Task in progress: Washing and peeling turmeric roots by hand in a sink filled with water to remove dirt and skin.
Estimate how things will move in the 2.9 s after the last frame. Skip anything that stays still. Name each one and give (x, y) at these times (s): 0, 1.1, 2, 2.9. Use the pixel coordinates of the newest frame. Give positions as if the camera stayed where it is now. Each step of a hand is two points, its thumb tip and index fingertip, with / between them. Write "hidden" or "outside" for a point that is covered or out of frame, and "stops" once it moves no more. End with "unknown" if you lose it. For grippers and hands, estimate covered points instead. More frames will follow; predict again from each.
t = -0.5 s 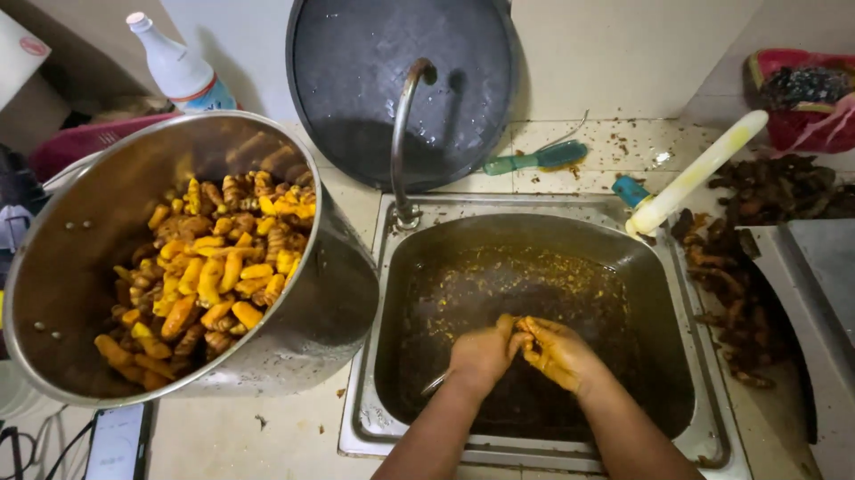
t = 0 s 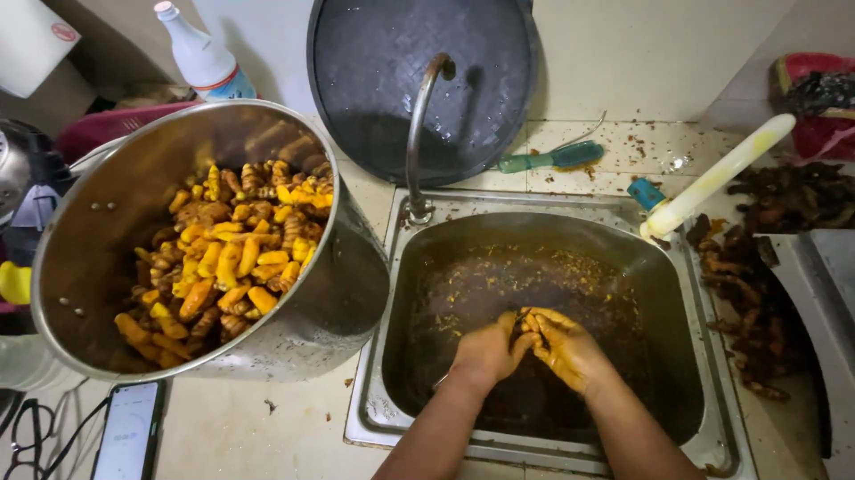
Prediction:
left hand: (534, 336)/(510, 322) (537, 343)/(523, 339) (539, 347)/(524, 340) (534, 341)/(517, 339)

